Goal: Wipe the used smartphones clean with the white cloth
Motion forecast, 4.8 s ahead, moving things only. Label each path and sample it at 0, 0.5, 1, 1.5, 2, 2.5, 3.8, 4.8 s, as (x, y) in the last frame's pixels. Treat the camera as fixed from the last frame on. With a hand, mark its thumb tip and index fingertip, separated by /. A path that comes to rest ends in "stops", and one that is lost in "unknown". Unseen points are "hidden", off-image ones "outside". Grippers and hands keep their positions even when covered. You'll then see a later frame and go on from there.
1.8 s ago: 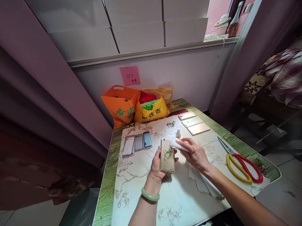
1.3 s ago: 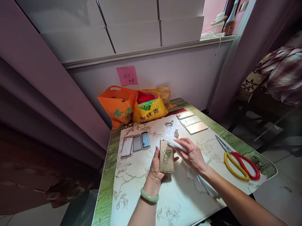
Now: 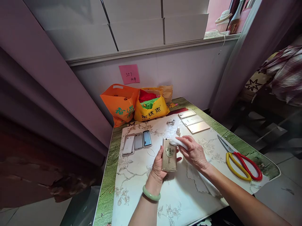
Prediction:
gold smartphone with ring holder: (169, 155) (168, 154) (166, 153) (162, 151) (163, 151) hidden (165, 152) (166, 153)
white cloth: (193, 162) (183, 165) (183, 163) (183, 164) (184, 164) (192, 168) (189, 164) (193, 165)
right hand: (181, 147)/(176, 140) (169, 169)/(162, 161) (167, 158)/(163, 151) (170, 166)/(165, 159) (171, 165)/(165, 157) (179, 152)/(174, 146) (177, 160)/(172, 154) (178, 148)/(175, 142)

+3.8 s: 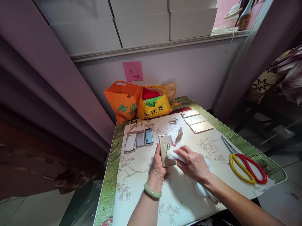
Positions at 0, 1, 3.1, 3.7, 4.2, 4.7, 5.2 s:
gold smartphone with ring holder: (167, 151) (168, 151) (170, 153) (167, 152) (174, 158) (173, 157) (172, 156)
white cloth: (191, 163) (195, 164) (199, 165) (198, 167) (196, 167) (190, 168) (196, 168)
left hand: (159, 142)/(171, 142) (160, 143)/(169, 141) (170, 146)/(174, 147) (165, 144)/(169, 145) (172, 150)/(174, 149) unknown
right hand: (179, 159)/(174, 153) (180, 147)/(178, 141) (180, 147)/(175, 143) (184, 168)/(174, 162) (180, 156)/(171, 150) (180, 173)/(169, 165) (180, 150)/(171, 143)

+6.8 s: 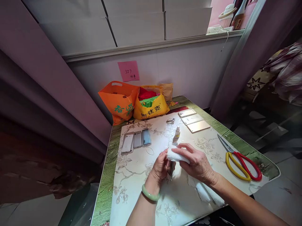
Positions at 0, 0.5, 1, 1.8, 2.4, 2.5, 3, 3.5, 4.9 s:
gold smartphone with ring holder: (172, 163) (167, 163) (166, 158) (162, 156) (166, 161) (167, 161) (168, 156) (175, 158) (164, 159)
white cloth: (193, 169) (192, 162) (190, 157) (187, 169) (198, 169) (199, 168) (199, 164) (197, 161) (194, 169)
left hand: (171, 151)/(172, 153) (167, 150)/(178, 162) (154, 145)/(174, 143) (153, 144)/(167, 140) (162, 145)/(174, 144) (162, 145)/(173, 145) (161, 143)/(172, 142) (169, 143)/(179, 141) (155, 145)/(168, 141)
right hand: (183, 159)/(173, 151) (185, 150)/(177, 145) (184, 148)/(178, 142) (179, 177)/(164, 168) (182, 149)/(175, 145) (182, 149)/(176, 146) (183, 168)/(174, 165) (178, 156)/(170, 151) (185, 173)/(170, 166)

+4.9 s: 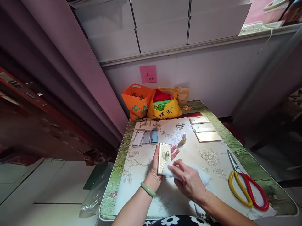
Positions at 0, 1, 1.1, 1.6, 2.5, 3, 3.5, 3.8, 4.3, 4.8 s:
gold smartphone with ring holder: (164, 159) (170, 169) (169, 165) (169, 160) (170, 168) (166, 162) (167, 162) (168, 164) (167, 165) (167, 167)
white cloth: (189, 175) (195, 174) (196, 172) (185, 175) (194, 172) (196, 181) (190, 176) (196, 177) (196, 175) (194, 177)
left hand: (159, 146)/(171, 145) (167, 150)/(179, 153) (165, 149)/(176, 150) (164, 147)/(175, 146) (166, 151)/(178, 153) (160, 149)/(171, 148) (160, 152)/(176, 153) stops
right hand: (180, 177)/(168, 167) (180, 156)/(171, 150) (182, 156)/(175, 150) (171, 172)/(162, 163) (181, 158)/(172, 152) (177, 184)/(167, 177) (171, 177)/(163, 169) (183, 180)/(175, 171) (179, 172)/(174, 165) (178, 181)/(176, 174)

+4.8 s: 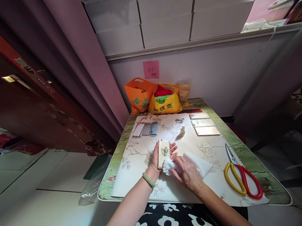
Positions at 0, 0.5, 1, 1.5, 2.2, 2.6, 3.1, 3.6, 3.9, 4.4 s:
white cloth: (190, 165) (189, 160) (192, 162) (190, 166) (186, 168) (184, 162) (192, 166) (187, 159) (192, 159) (199, 177)
right hand: (173, 168)/(172, 162) (175, 145)/(173, 141) (175, 155)/(171, 151) (175, 168)/(171, 165) (166, 165)/(163, 161) (165, 149)/(164, 147) (177, 162)/(175, 160) (170, 145)/(168, 142) (177, 145)/(176, 141) (174, 166)/(173, 162)

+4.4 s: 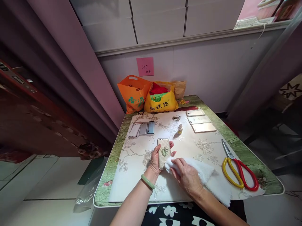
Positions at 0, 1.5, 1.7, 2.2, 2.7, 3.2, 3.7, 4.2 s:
gold smartphone with ring holder: (164, 154) (164, 155) (166, 155) (168, 156) (173, 156) (164, 154) (169, 152) (168, 153)
white cloth: (198, 175) (192, 161) (188, 159) (183, 153) (186, 151) (183, 153) (185, 151) (186, 161)
left hand: (161, 145)/(168, 142) (162, 144)/(170, 145) (160, 142)/(170, 146) (163, 143)/(171, 146) (171, 148)/(170, 147) (162, 143)/(167, 146) (167, 146)/(168, 143) (163, 143)/(170, 145)
right hand: (173, 166)/(172, 162) (176, 149)/(175, 146) (170, 143)/(170, 140) (176, 143)/(177, 139) (182, 145)/(183, 140) (182, 143)/(182, 142) (182, 140)/(180, 136) (175, 168)/(169, 161)

